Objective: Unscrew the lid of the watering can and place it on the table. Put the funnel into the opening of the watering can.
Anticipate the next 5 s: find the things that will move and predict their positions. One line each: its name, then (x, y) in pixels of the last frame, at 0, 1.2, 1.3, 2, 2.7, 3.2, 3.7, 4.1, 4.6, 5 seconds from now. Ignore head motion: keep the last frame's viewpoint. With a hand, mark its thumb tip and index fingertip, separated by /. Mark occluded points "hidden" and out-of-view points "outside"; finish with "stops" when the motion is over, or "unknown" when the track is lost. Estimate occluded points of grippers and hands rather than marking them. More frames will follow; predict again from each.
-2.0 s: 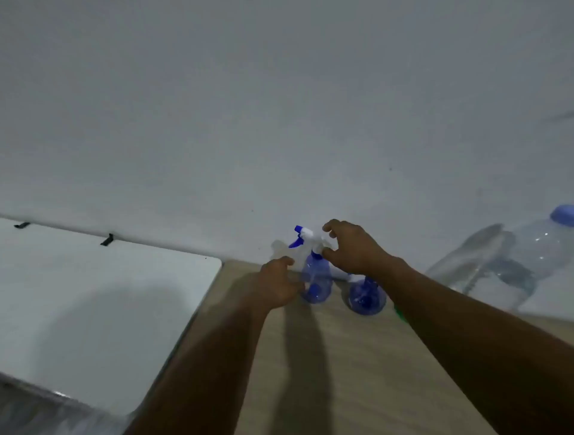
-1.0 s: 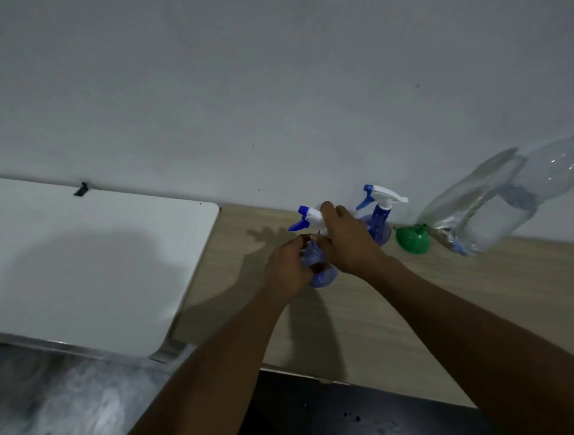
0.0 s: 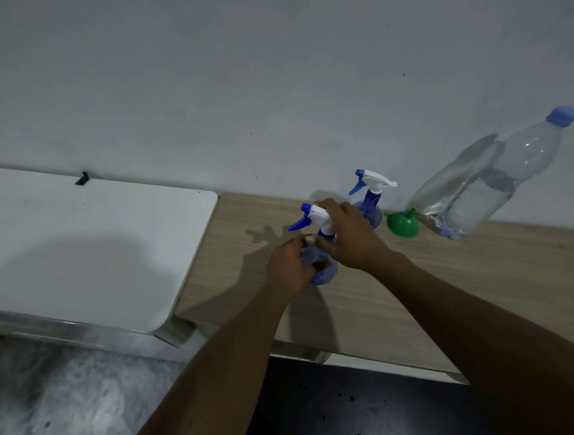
light blue translucent spray bottle body: (319, 264) (319, 264) (320, 263) (319, 265) (320, 261) (325, 264) (332, 262) stops
white and blue spray head with tube: (317, 217) (315, 222) (314, 221) (314, 223) (402, 149) (367, 247) (364, 260) stops
green plastic funnel: (404, 223) (404, 223) (404, 223) (404, 223) (404, 223) (404, 223) (404, 223) (397, 222) (399, 265) (395, 247)
left hand: (326, 262)/(314, 243) (329, 266)/(312, 242) (329, 266)/(312, 242) (330, 269)/(312, 243) (331, 271)/(313, 246) (334, 273)/(320, 248) (343, 272)/(325, 245) (343, 270)/(330, 244) (342, 270)/(331, 247) (344, 271)/(328, 249)
right hand: (313, 239)/(318, 209) (332, 205)/(335, 198) (323, 224)/(330, 202) (318, 235)/(319, 223) (398, 157)/(405, 162) (367, 254)/(372, 257) (374, 251)/(381, 239) (400, 235)/(404, 219) (390, 266)/(397, 243) (388, 239)/(404, 243)

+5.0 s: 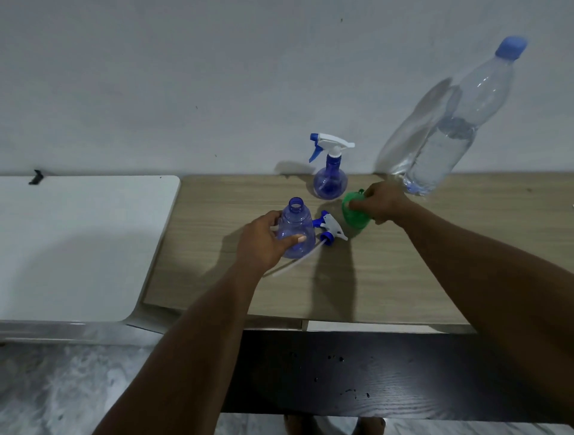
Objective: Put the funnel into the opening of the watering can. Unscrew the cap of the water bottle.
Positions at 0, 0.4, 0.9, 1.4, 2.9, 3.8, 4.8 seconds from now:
green plastic funnel: (355, 210) (323, 175) (293, 182) (293, 188) (297, 191) stops
large clear plastic water bottle: (459, 126) (459, 126) (459, 126) (459, 126) (459, 126) (462, 140) (409, 215)
small blue bottle cap: (511, 48) (511, 48) (511, 48) (511, 48) (511, 48) (518, 55) (470, 126)
left hand: (304, 240)/(288, 220) (307, 239)/(289, 221) (305, 235)/(289, 219) (304, 237)/(289, 222) (375, 260)/(355, 261) (508, 118)/(449, 100) (451, 210)/(397, 166)
right hand: (349, 202)/(367, 205) (321, 159)/(325, 164) (292, 180)/(316, 170) (291, 211)/(315, 183) (448, 142)/(449, 144) (500, 58)/(508, 51) (425, 121)/(456, 124)

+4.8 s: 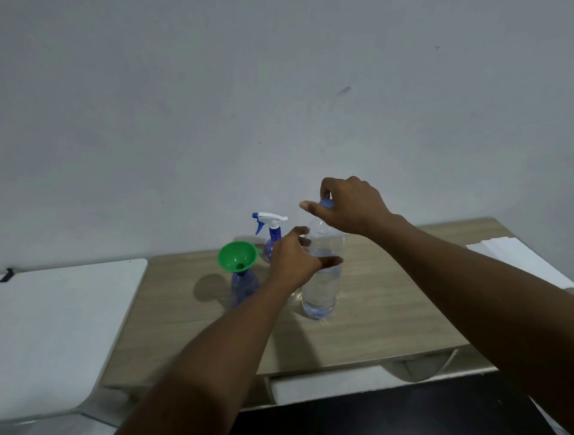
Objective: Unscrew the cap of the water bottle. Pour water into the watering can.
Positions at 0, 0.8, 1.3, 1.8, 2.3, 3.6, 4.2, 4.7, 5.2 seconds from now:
large clear plastic water bottle: (323, 265) (322, 262) (322, 262) (323, 259) (323, 258) (322, 257) (327, 257) (335, 254) (335, 253)
small blue bottle cap: (326, 203) (325, 202) (326, 204) (352, 215) (352, 313) stops
left hand: (341, 256)/(307, 230) (337, 259)/(310, 232) (336, 257)/(311, 233) (337, 263)/(309, 232) (336, 264)/(309, 233) (220, 209)/(224, 207) (254, 300)/(239, 281) (257, 288)/(242, 276) (256, 290)/(239, 273)
right hand: (304, 201)/(327, 201) (316, 211)/(325, 204) (314, 222)/(311, 189) (347, 222)/(353, 217) (350, 317)/(354, 311) (304, 264)/(319, 246) (308, 268)/(310, 239) (316, 267)/(314, 237) (316, 270)/(313, 240)

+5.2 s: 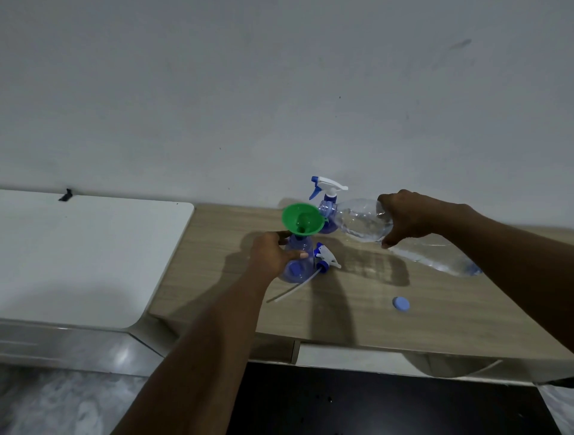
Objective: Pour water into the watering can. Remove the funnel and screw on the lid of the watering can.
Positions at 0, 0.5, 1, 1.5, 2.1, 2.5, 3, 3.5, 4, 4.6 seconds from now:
large clear plastic water bottle: (400, 235) (399, 232) (398, 231) (397, 230) (397, 230) (391, 232) (411, 218) (420, 223) stops
right hand: (381, 249)/(383, 216) (381, 246)/(379, 212) (382, 244)/(381, 211) (382, 243)/(380, 211) (383, 244)/(382, 211) (374, 241)/(381, 213) (391, 220)/(417, 206) (391, 228)/(427, 223) (301, 220)/(320, 200) (293, 227)/(300, 197)

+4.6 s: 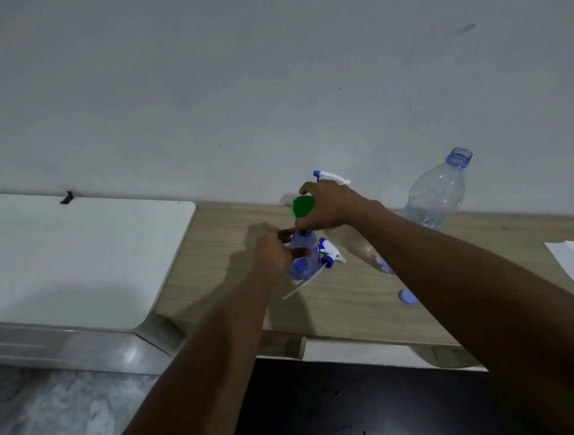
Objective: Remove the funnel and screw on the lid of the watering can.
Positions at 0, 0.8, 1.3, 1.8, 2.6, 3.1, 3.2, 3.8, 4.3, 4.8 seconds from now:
white and blue spray head with tube: (330, 252) (330, 252) (330, 252) (327, 242) (331, 133) (298, 197) (295, 209) (296, 217) stops
green plastic funnel: (303, 207) (350, 276) (354, 288) stops
right hand: (296, 223)/(302, 192) (340, 292)/(360, 276) (346, 252)/(355, 245) (320, 255)/(332, 251) (326, 159)/(338, 135) (304, 218)/(305, 199) (303, 228)/(301, 211) (300, 232)/(300, 215) stops

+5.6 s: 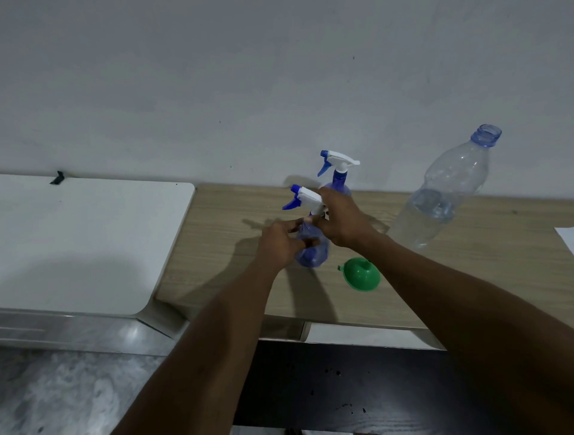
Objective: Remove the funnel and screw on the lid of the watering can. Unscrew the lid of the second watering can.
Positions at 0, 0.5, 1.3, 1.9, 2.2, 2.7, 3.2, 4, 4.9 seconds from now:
light blue translucent spray bottle body: (312, 244) (309, 249) (308, 311) (309, 317) (307, 317) (298, 266) (291, 175) (284, 175) (282, 176)
white and blue spray head with tube: (309, 199) (332, 191) (330, 245) (327, 246) (325, 245) (307, 200) (281, 121) (276, 140) (278, 141)
left hand: (324, 242)/(308, 227) (311, 265)/(296, 233) (316, 309)/(305, 298) (315, 316)/(305, 303) (314, 316)/(303, 303) (308, 279)/(289, 257) (292, 178)/(271, 170) (288, 169)/(277, 168) (312, 207)/(308, 194)
right hand: (308, 218)/(311, 202) (318, 201)/(327, 210) (326, 230)/(316, 246) (320, 233)/(310, 246) (316, 232)/(308, 245) (307, 199)/(311, 212) (289, 126)/(290, 125) (284, 143)/(285, 139) (338, 179)/(340, 167)

